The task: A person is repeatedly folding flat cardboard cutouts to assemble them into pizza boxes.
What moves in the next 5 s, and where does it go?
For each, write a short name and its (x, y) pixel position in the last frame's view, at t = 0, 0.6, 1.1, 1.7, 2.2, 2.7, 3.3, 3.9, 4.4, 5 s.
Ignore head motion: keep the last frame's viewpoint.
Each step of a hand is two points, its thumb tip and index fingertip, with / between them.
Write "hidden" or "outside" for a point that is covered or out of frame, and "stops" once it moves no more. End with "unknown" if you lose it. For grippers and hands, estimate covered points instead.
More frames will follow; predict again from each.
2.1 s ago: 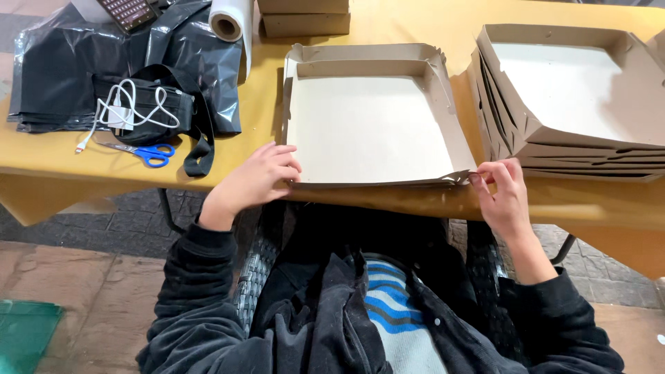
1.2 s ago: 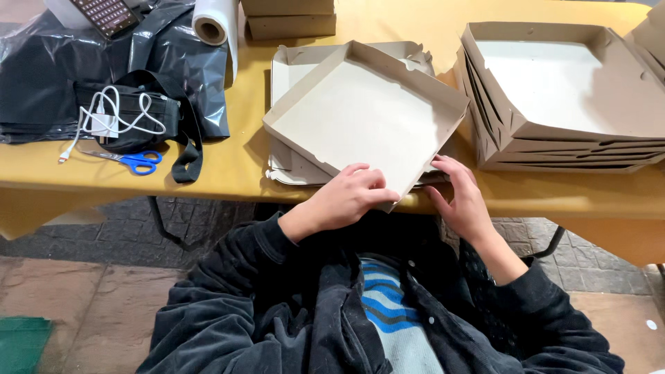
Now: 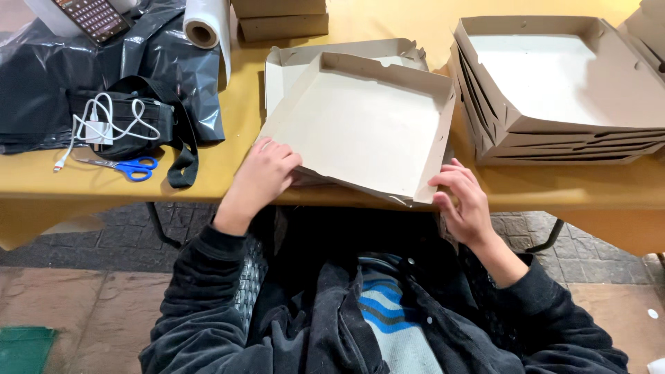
brown cardboard pizza box tray: (359, 127) (353, 120) (362, 115) (365, 135) (362, 136) (360, 137) (358, 130) (343, 119) (354, 118) (352, 120)
left hand: (293, 177)/(295, 165) (309, 181)/(306, 177) (350, 189)/(345, 186) (338, 206)/(337, 204) (343, 203)/(355, 195) (343, 205)/(353, 190) (296, 170)/(292, 160) (337, 184)/(342, 178) (283, 167)/(298, 170) (301, 164)/(305, 162)
right hand: (436, 195)/(430, 183) (427, 185)/(442, 148) (389, 219)/(387, 187) (396, 215)/(390, 193) (391, 224)/(384, 191) (394, 219)/(389, 200) (451, 171)/(443, 165) (426, 183)/(435, 158) (419, 188)/(423, 162) (421, 188)/(423, 166)

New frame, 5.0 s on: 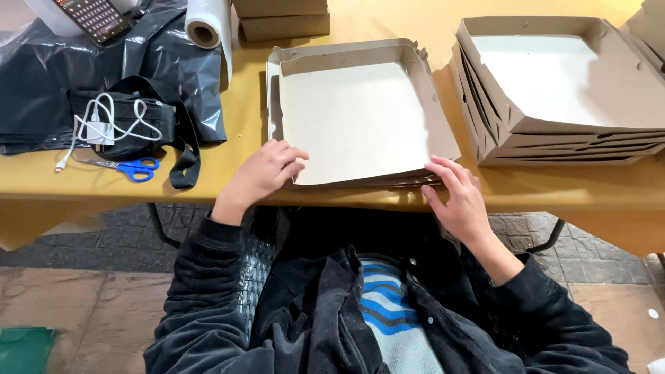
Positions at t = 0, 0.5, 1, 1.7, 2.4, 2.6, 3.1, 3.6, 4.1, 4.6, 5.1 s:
brown cardboard pizza box tray: (359, 118) (365, 116) (369, 117) (358, 115) (421, 97) (410, 96) (393, 117) (393, 117) hidden hidden hidden
brown cardboard pizza box tray: (557, 78) (557, 78) (557, 78) (557, 78) (557, 78) (575, 73) (574, 60) (384, 59) (344, 104) (341, 104) (341, 109)
left hand: (303, 163)/(307, 161) (295, 171)/(293, 155) (292, 178)/(289, 154) (303, 189)/(284, 151) (401, 192)/(400, 164) (403, 194)/(405, 166) (398, 191)/(402, 166) (403, 198)/(409, 192) (394, 172)/(402, 164) (394, 176)/(404, 161) (379, 174)/(375, 166)
right hand: (423, 188)/(425, 165) (429, 182)/(430, 173) (436, 178)/(442, 164) (436, 176)/(448, 154) (518, 123)/(544, 101) (514, 118)/(536, 105) (523, 118)/(532, 113) (443, 152)/(445, 146) (405, 180)/(403, 175) (400, 186)/(404, 181) (409, 180)/(420, 182)

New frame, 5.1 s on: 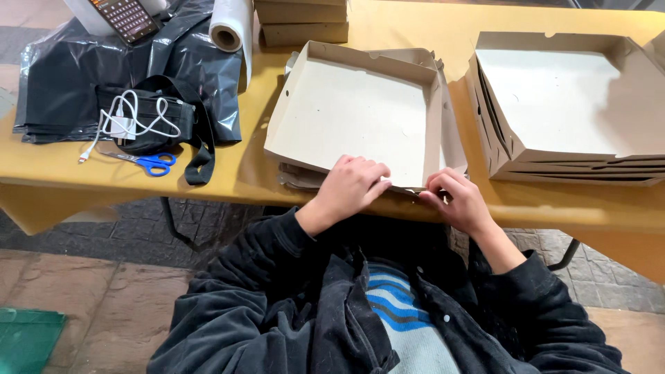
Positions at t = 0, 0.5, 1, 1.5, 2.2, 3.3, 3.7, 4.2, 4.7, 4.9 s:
brown cardboard pizza box tray: (356, 117) (371, 119) (380, 127) (386, 131) (385, 138) (389, 133) (376, 134) (372, 127) (377, 121) (379, 122)
left hand: (390, 183)/(387, 175) (316, 176)/(310, 166) (331, 192)/(325, 189) (325, 182)/(336, 185) (313, 177)/(330, 176) (316, 160)/(316, 157) (319, 166)/(321, 166) (372, 187)/(369, 184) (378, 185)/(375, 178) (300, 146)/(308, 143)
right hand: (420, 191)/(431, 194) (455, 167)/(462, 167) (429, 182)/(432, 171) (407, 195)/(403, 185) (417, 194)/(407, 195) (420, 192)/(417, 193) (422, 189)/(421, 189) (416, 199)/(437, 166) (413, 202)/(421, 200) (427, 193)/(437, 194)

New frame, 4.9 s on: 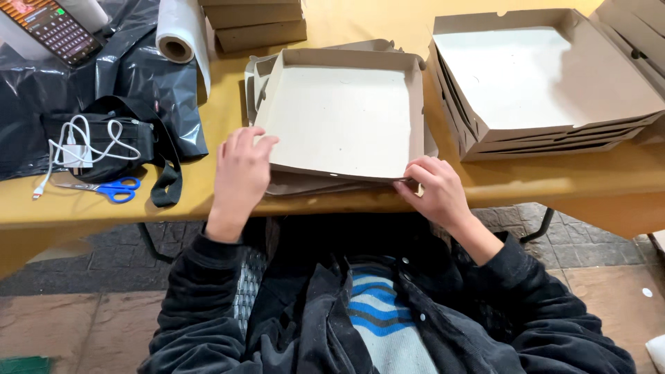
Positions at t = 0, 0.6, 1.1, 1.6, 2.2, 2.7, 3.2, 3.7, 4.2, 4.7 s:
brown cardboard pizza box tray: (342, 115) (351, 117) (352, 121) (352, 116) (325, 116) (331, 107) stops
left hand: (265, 149)/(273, 144) (289, 176)/(285, 181) (330, 196)/(336, 195) (316, 177)/(313, 176) (338, 193)/(337, 190) (363, 175)/(382, 169) (385, 176)/(395, 163) (382, 178)/(384, 170) (303, 179)/(303, 161) (276, 158)/(267, 152)
right hand: (398, 181)/(408, 180) (430, 160)/(436, 153) (413, 168)/(418, 147) (406, 175)/(407, 161) (396, 183)/(399, 148) (390, 190)/(392, 166) (388, 187)/(395, 182) (395, 183)/(408, 183) (396, 182)/(405, 181) (400, 181)/(403, 169)

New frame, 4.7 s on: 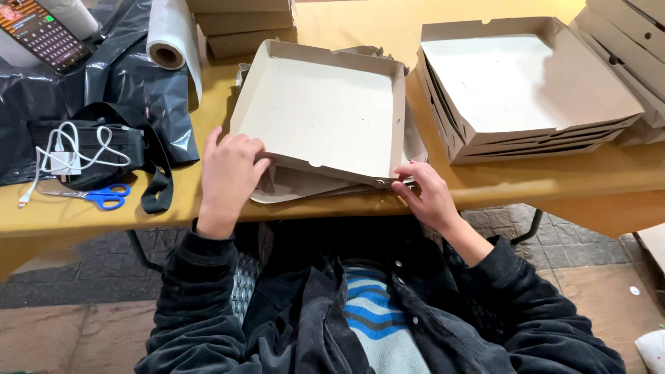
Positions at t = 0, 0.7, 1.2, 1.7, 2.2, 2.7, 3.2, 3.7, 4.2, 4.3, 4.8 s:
brown cardboard pizza box tray: (321, 114) (326, 108) (335, 124) (336, 132) (335, 132) (335, 130) (335, 132) stops
left hand: (268, 163)/(259, 157) (329, 173)/(321, 162) (359, 199)/(370, 183) (345, 201)/(348, 197) (342, 203)/(345, 197) (343, 200)/(338, 201) (341, 201)/(341, 198) (334, 210)/(339, 199) (332, 205)/(337, 202) (331, 204)/(338, 202) (324, 203)/(339, 197)
right hand: (392, 184)/(394, 172) (386, 194)/(387, 164) (374, 212)/(371, 174) (384, 195)/(382, 186) (384, 197)/(382, 187) (381, 201)/(376, 187) (382, 202)/(377, 186) (381, 200)/(374, 188) (375, 208)/(368, 195) (374, 210)/(366, 194) (370, 215)/(361, 197)

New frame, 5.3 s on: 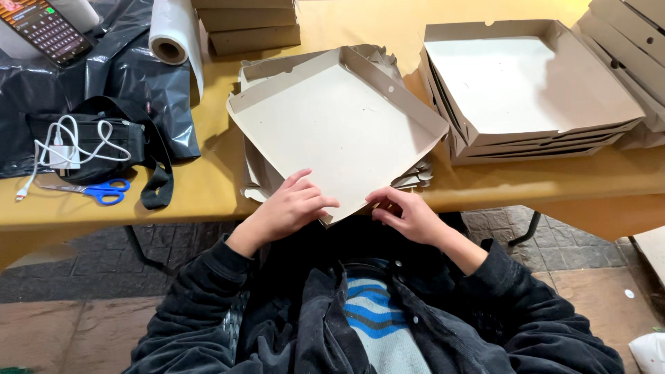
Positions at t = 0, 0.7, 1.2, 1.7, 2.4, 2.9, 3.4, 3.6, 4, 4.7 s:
brown cardboard pizza box tray: (523, 82) (523, 82) (523, 82) (523, 82) (523, 82) (523, 82) (523, 82) (523, 82) (526, 82) (362, 55)
left hand: (330, 211)/(337, 203) (310, 216)/(307, 212) (314, 207)/(306, 202) (285, 182)/(281, 179) (295, 200)/(287, 186) (282, 203)/(278, 187) (337, 202)/(334, 195) (356, 199)/(355, 191) (357, 203)/(363, 189) (353, 212)/(361, 194)
right hand: (374, 212)/(368, 200) (371, 218)/(360, 203) (372, 218)/(362, 205) (368, 225)/(357, 190) (324, 223)/(318, 178) (329, 220)/(319, 182) (417, 150)/(412, 141) (457, 130)/(466, 116) (472, 127)/(479, 126) (418, 144)/(419, 141)

